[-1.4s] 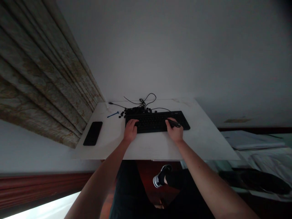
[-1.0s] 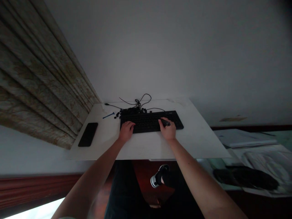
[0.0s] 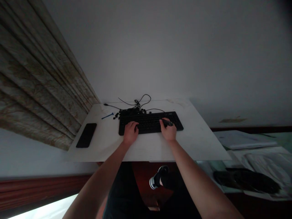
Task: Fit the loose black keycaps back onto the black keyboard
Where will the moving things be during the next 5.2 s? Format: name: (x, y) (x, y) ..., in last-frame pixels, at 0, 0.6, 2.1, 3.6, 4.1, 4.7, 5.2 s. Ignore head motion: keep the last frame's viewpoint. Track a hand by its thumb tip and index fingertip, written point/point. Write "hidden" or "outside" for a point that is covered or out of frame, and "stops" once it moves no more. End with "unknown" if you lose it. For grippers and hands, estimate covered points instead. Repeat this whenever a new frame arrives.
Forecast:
black keycap puller tool: (167, 123) (153, 115) (142, 119) (140, 122) (140, 123) (144, 117) (180, 122)
right hand: (161, 120)/(162, 119) (146, 118)/(147, 121) (138, 122)/(139, 124) (136, 125)/(138, 127) (136, 126)/(137, 127) (138, 120)/(139, 122) (171, 119)/(173, 118)

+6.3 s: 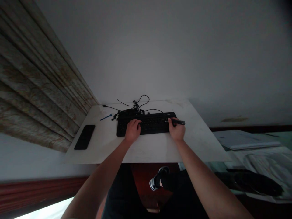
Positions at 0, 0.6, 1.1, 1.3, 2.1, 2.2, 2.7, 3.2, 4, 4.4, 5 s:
black keycap puller tool: (177, 122) (176, 122) (146, 116) (144, 116) (142, 120) (142, 121) (143, 115) (174, 124) (172, 124) (174, 124) (151, 116)
left hand: (138, 126)/(141, 123) (137, 129)/(139, 125) (139, 129)/(139, 124) (138, 129)/(139, 127) (139, 128)/(140, 126) (139, 128)/(140, 126) (139, 127)/(140, 127) (141, 128)/(141, 126) (126, 115)/(127, 112) (141, 130)/(144, 126) (143, 129)/(142, 122)
right hand: (170, 119)/(171, 119) (168, 119)/(169, 119) (140, 120)/(142, 124) (139, 120)/(140, 124) (136, 124)/(138, 126) (136, 125)/(138, 127) (138, 121)/(139, 122) (166, 122)/(166, 121) (166, 121)/(166, 120) (166, 121)/(167, 120) (144, 119)/(146, 124)

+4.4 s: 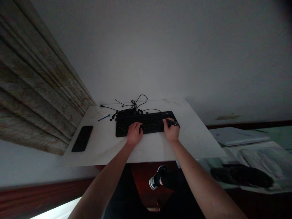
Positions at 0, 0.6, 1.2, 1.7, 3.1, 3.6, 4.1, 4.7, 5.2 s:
black keycap puller tool: (172, 123) (149, 115) (144, 115) (142, 115) (173, 123) (171, 122) (172, 122) (174, 122) (151, 115)
left hand: (140, 130)/(142, 125) (141, 128)/(140, 122) (138, 127)/(140, 126) (137, 128)/(140, 126) (139, 128)/(142, 127) (127, 113)/(129, 112) (136, 119)/(140, 116) (141, 129)/(145, 125) (143, 130)/(145, 124)
right hand: (165, 120)/(165, 119) (143, 119)/(145, 124) (139, 120)/(142, 123) (138, 121)/(141, 121) (165, 119)/(166, 119) (166, 120)/(166, 118) (166, 119)/(167, 118) (166, 119)/(166, 119) (145, 120)/(148, 125)

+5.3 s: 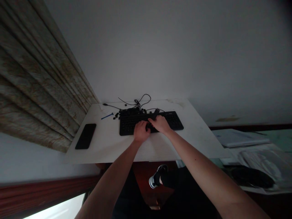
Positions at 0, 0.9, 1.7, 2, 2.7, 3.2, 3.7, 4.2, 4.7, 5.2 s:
black keycap puller tool: (155, 115) (150, 115) (152, 116) (164, 109) (185, 122) (184, 121) (185, 122) (187, 120) (159, 115) (156, 115)
left hand: (147, 129)/(149, 125) (146, 128)/(147, 125) (148, 126)/(149, 122) (146, 125)/(148, 125) (144, 123)/(146, 122) (125, 111)/(128, 110) (149, 128)/(153, 124) (148, 127)/(151, 125) stops
right hand: (149, 119)/(151, 124) (146, 120)/(148, 121) (145, 121)/(146, 123) (155, 112)/(156, 114) (176, 119)/(176, 124) (177, 119)/(176, 121) (177, 119)/(176, 121) (177, 116)/(175, 119) (152, 118)/(153, 123) (151, 120)/(151, 123)

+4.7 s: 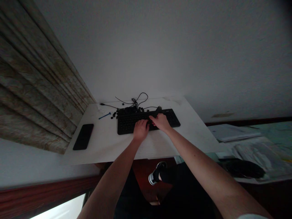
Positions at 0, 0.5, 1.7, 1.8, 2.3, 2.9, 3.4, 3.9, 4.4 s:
black keycap puller tool: (156, 113) (153, 113) (152, 120) (153, 119) (177, 113) (190, 119) (190, 119) (190, 119) (196, 119)
left hand: (148, 125)/(148, 122) (146, 125)/(147, 122) (149, 125)/(149, 122) (148, 124)/(148, 121) (148, 125)/(149, 122) (146, 123)/(148, 122) (124, 110)/(124, 109) (143, 120)/(146, 117) (149, 126)/(151, 122)
right hand: (149, 117)/(151, 121) (148, 118)/(149, 121) (146, 124)/(146, 125) (146, 122)/(146, 123) (169, 112)/(169, 113) (182, 117)/(182, 117) (183, 116)/(182, 117) (183, 116)/(182, 117) (187, 114)/(185, 117)

